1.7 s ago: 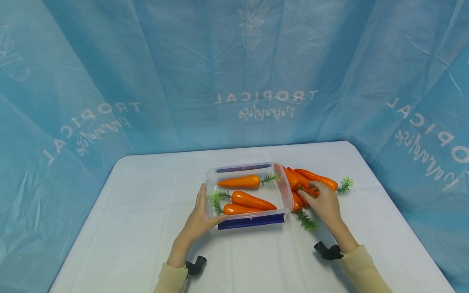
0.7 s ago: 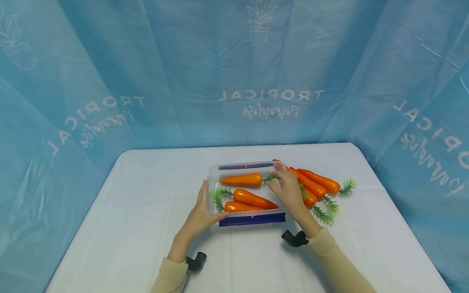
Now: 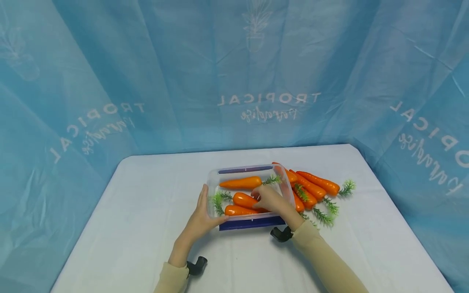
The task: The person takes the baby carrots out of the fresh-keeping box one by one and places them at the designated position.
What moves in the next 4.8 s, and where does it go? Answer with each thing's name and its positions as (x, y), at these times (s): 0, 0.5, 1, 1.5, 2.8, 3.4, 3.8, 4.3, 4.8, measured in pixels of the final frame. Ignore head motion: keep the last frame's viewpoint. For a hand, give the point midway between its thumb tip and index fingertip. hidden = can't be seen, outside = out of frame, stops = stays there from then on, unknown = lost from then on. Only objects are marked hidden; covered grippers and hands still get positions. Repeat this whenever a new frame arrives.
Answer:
orange toy carrot with green top: (249, 202) (250, 200) (249, 190) (257, 175) (308, 178) (306, 180) (308, 182) stops
right hand: (245, 201) (246, 199) (245, 190) (258, 178) (305, 181) (305, 179) (285, 171) (259, 170) (248, 176)

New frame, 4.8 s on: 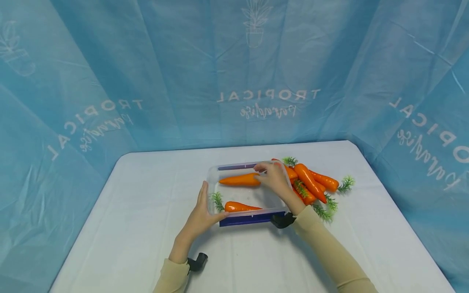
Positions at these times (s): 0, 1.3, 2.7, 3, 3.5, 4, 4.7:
light orange toy carrot with green top: (243, 181) (244, 183) (255, 171) (277, 165) (309, 166) (324, 175) (326, 178)
right hand: (248, 173) (251, 183) (262, 174) (284, 171) (315, 172) (328, 183) (331, 184)

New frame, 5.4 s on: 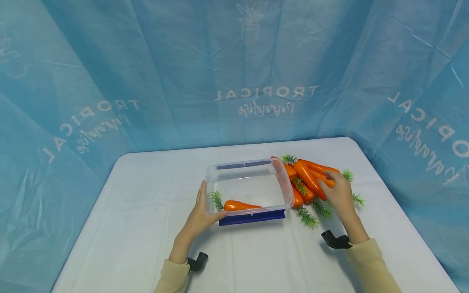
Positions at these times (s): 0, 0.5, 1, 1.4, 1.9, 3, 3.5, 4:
orange toy carrot with green top: (242, 206) (242, 206) (242, 206) (242, 206) (236, 206) (265, 168) (298, 170) (300, 173)
right hand: (314, 176) (266, 176) (228, 192) (226, 202) (229, 206) (257, 164) (290, 163) (292, 168)

